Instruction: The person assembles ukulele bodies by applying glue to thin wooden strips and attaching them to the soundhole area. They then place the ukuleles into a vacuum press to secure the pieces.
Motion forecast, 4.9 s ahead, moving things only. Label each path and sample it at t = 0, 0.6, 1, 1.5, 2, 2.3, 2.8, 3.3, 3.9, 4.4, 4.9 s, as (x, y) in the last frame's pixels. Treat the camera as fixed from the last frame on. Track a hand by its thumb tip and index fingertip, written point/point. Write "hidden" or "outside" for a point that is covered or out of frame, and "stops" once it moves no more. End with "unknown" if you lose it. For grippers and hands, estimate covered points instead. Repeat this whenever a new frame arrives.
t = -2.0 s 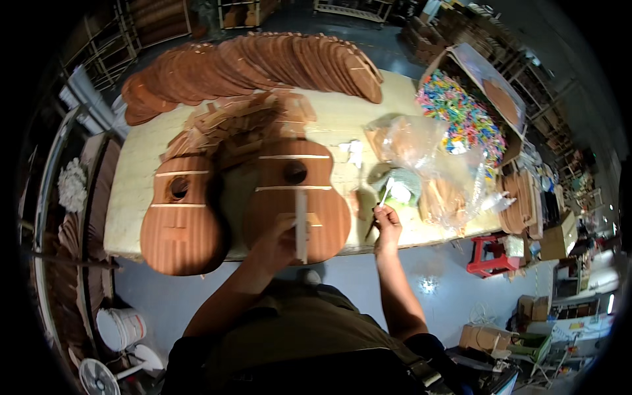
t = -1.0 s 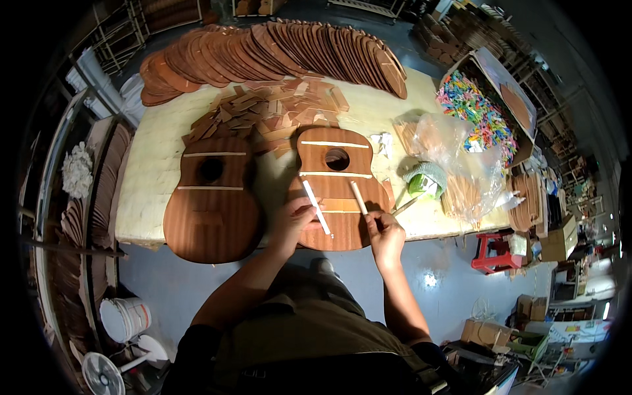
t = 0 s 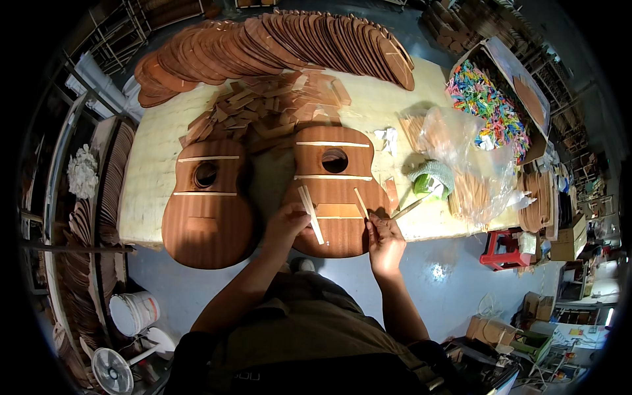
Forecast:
bunch of short wooden brace strips: (311, 214) (309, 215) (295, 216) (207, 226) (205, 228) (210, 222) (196, 214) (203, 212) (199, 215) (231, 222) hidden
short wooden brace strip: hidden hidden (304, 208) (319, 208) (307, 207) (303, 213) (303, 213) (303, 213) (303, 213) hidden hidden
left hand: (307, 216)/(308, 210) (304, 216)/(309, 208) (289, 218)/(293, 212) (201, 227)/(203, 221) (195, 231)/(200, 226) (203, 233)/(207, 224) (192, 223)/(191, 214) (199, 222)/(197, 215) (193, 221)/(189, 216) (205, 228)/(208, 208) (255, 352)/(267, 351)
right hand: (372, 224)/(373, 216) (367, 226)/(367, 215) (313, 235)/(313, 232) (319, 223)/(322, 222) (305, 218)/(311, 213) (218, 246)/(222, 244) (234, 242)/(234, 236) (236, 240)/(232, 234) (233, 242)/(231, 234) (297, 347)/(288, 345) outside

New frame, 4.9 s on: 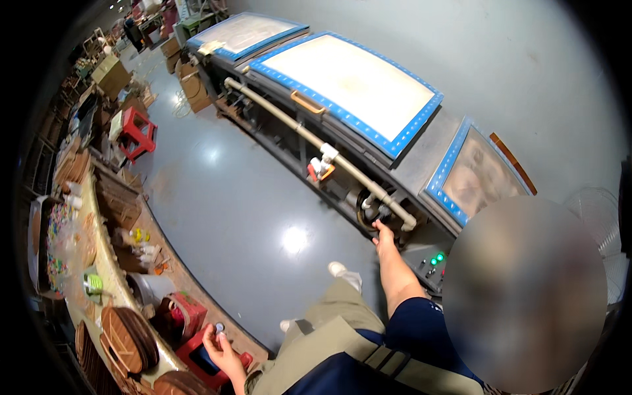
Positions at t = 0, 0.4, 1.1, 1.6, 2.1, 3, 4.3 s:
blue-framed vacuum press lid: (478, 178) (478, 178) (478, 178) (478, 178) (503, 208) (543, 177) (534, 144)
braced ukulele soundboard: hidden hidden hidden hidden hidden (523, 170) (432, 210)
braced ukulele soundboard: hidden hidden hidden hidden hidden (549, 219) (435, 213)
left hand: (222, 335)/(212, 326) (289, 279)/(280, 270) (346, 286)/(342, 280) (358, 287)/(355, 280) (353, 306)/(350, 301) (512, 178)/(528, 171) (417, 236)/(405, 228)
right hand: (374, 221)/(373, 222) (393, 246)/(392, 249) (491, 263)/(473, 261) (484, 266)/(483, 258) (514, 265)/(512, 253) (563, 215)/(563, 214) (434, 189)/(433, 185)

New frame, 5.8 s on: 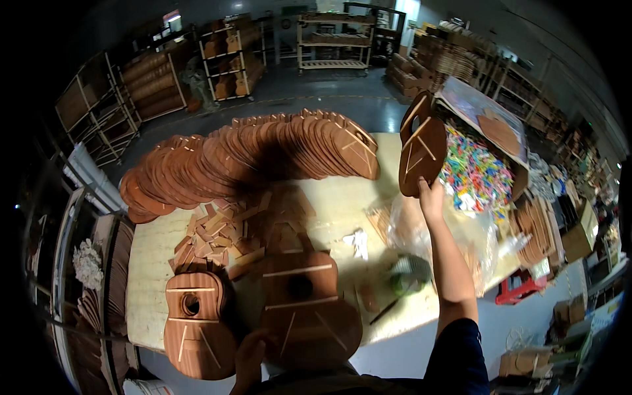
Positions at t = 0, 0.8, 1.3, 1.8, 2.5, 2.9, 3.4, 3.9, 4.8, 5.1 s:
ukulele soundboard with light bridge plate: (307, 311) (307, 311) (307, 311) (305, 311) (214, 326) (170, 322) (169, 317) outside hidden hidden
ukulele soundboard with brown bridge plate: (196, 325) (196, 325) (196, 325) (196, 325) (196, 325) (209, 325) (213, 329) outside hidden hidden
bunch of short wooden brace strips: (182, 345) (182, 345) (182, 345) (182, 345) (182, 345) (218, 380) outside outside hidden hidden
short wooden brace strip: (331, 331) (331, 331) (331, 331) (331, 331) (255, 338) (201, 337) (188, 346) outside hidden hidden
short wooden brace strip: (287, 334) (287, 334) (287, 334) (287, 334) (216, 325) (169, 337) (155, 330) (243, 384) hidden hidden
short wooden brace strip: (209, 349) (209, 349) (209, 349) (209, 349) (222, 348) (230, 348) (222, 346) outside hidden hidden
braced ukulele soundboard: (423, 145) (348, 134) (358, 146) (358, 146) (358, 146) (358, 146) (358, 146) hidden hidden hidden
braced ukulele soundboard: (419, 145) (344, 136) (353, 147) (353, 147) hidden hidden hidden hidden hidden hidden
left hand: (261, 342)/(265, 332) (262, 359)/(264, 352) (295, 362)/(300, 354) (313, 370)/(315, 366) (253, 387)/(260, 381) (198, 367)/(197, 356) (179, 372)/(175, 348) outside/(226, 393) unknown
right hand: (422, 179)/(427, 172) (349, 154)/(349, 141) (369, 270)/(370, 260) (365, 322)/(371, 311) (288, 348)/(296, 327) (242, 334)/(245, 321) (242, 362)/(253, 334) outside unknown

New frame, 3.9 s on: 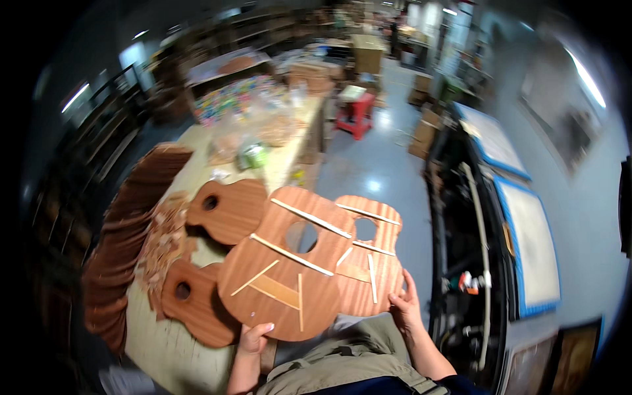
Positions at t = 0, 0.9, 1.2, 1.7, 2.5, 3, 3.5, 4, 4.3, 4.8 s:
ukulele soundboard with light bridge plate: (288, 262) (541, 382) (542, 382) (540, 388) hidden hidden hidden hidden hidden hidden
ukulele soundboard with brown bridge plate: (363, 257) outside outside hidden hidden hidden hidden hidden hidden hidden
bunch of short wooden brace strips: (343, 258) outside outside hidden hidden hidden hidden hidden hidden hidden
short wooden brace strip: (300, 302) (516, 386) (521, 385) hidden hidden hidden hidden hidden hidden hidden
short wooden brace strip: (255, 278) (528, 359) (531, 362) hidden hidden hidden hidden hidden hidden hidden
short wooden brace strip: (372, 278) outside outside hidden hidden hidden hidden hidden hidden hidden
blue-framed vacuum press lid: (573, 357) (573, 357) (573, 357) (534, 389) (518, 390) (523, 391) (523, 393) (527, 383) stops
left hand: (270, 329)/(258, 298) (510, 374)/(511, 367) (517, 375)/(518, 365) (482, 373)/(495, 356) (443, 352)/(446, 327) (373, 344)/(363, 323) (349, 357)/(330, 338) (365, 362)/(349, 344) (343, 383)/(321, 370) (308, 372)/(287, 367)
right hand: (390, 294)/(404, 272) outside unknown

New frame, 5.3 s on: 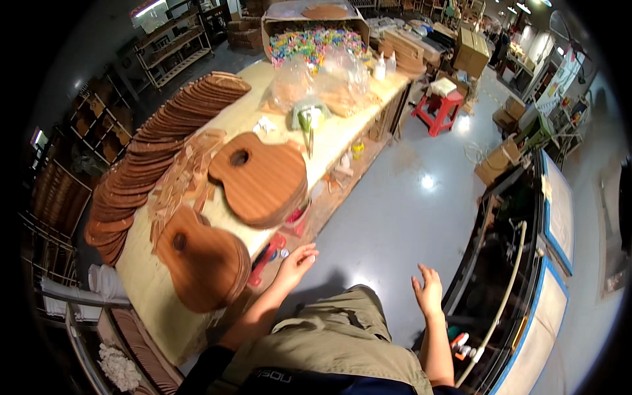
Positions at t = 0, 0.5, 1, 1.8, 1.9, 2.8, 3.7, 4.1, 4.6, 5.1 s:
bunch of long wooden brace strips: hidden hidden hidden (286, 104) (247, 163) (256, 181) (253, 178) (265, 182) (270, 177) (275, 177)
left hand: (311, 258)/(313, 246) (251, 188)/(248, 179) (253, 192)/(249, 185) (266, 183)/(263, 176) (279, 190)/(277, 182) (270, 191)/(268, 189) (266, 190)/(266, 188) (265, 188)/(264, 184) (264, 189)/(263, 179) (266, 195)/(263, 180)
right hand: (417, 281)/(422, 264) (358, 71)/(358, 70) (339, 100)/(342, 99) (280, 117)/(276, 118) (268, 165)/(261, 160) (276, 168)/(270, 165) (277, 165)/(274, 163) (281, 168)/(276, 167) (277, 165)/(272, 163) (293, 182)/(283, 157)

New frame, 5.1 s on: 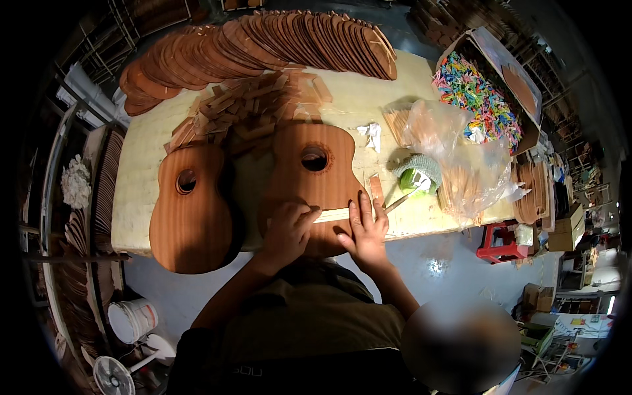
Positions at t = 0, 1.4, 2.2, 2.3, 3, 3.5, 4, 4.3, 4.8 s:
white glue brush: (418, 180) (421, 205) (405, 171) (411, 166) (357, 223) (420, 181) stops
bunch of long wooden brace strips: (333, 214) (326, 200) (354, 198) (353, 202) (331, 175) (311, 188) (310, 182) (294, 176) (294, 161)
left hand: (307, 225)/(319, 210) (315, 194)/(324, 196) (347, 194)/(358, 200) (347, 193)/(358, 199) (317, 171)/(330, 173) (303, 191)/(308, 175) (306, 188)/(311, 175) (291, 180)/(293, 166) (292, 165)/(288, 157)
right hand: (343, 232)/(359, 202) (431, 221)/(424, 206) (415, 201)/(418, 186) (420, 195)/(425, 179) (372, 237)/(373, 225) (404, 202)/(408, 202) (325, 195)/(323, 195) (348, 157)/(349, 155) (352, 159)/(359, 140)

